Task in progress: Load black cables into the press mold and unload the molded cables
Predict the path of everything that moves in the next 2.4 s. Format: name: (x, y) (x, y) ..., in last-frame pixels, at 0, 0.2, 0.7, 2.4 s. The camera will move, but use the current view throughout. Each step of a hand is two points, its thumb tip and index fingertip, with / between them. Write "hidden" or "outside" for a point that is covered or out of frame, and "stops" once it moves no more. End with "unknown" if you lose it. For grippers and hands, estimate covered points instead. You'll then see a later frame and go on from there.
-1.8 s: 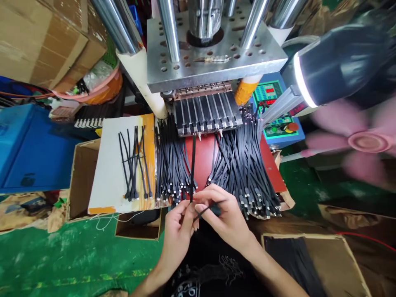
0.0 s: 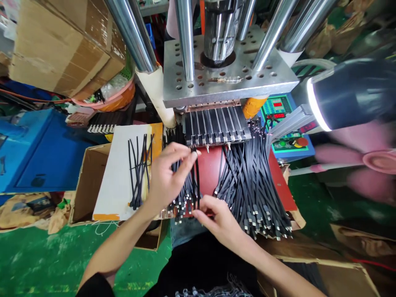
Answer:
black flat cable: (195, 180) (203, 167) (191, 127) hidden
black flat cable: (199, 180) (207, 165) (196, 127) hidden
left hand: (196, 156)/(199, 162) (192, 129)/(193, 132) (189, 150)/(197, 140) (194, 114)/(193, 111)
right hand: (194, 209)/(206, 220) (200, 184)/(214, 194) (184, 116)/(197, 121) (201, 110)/(194, 107)

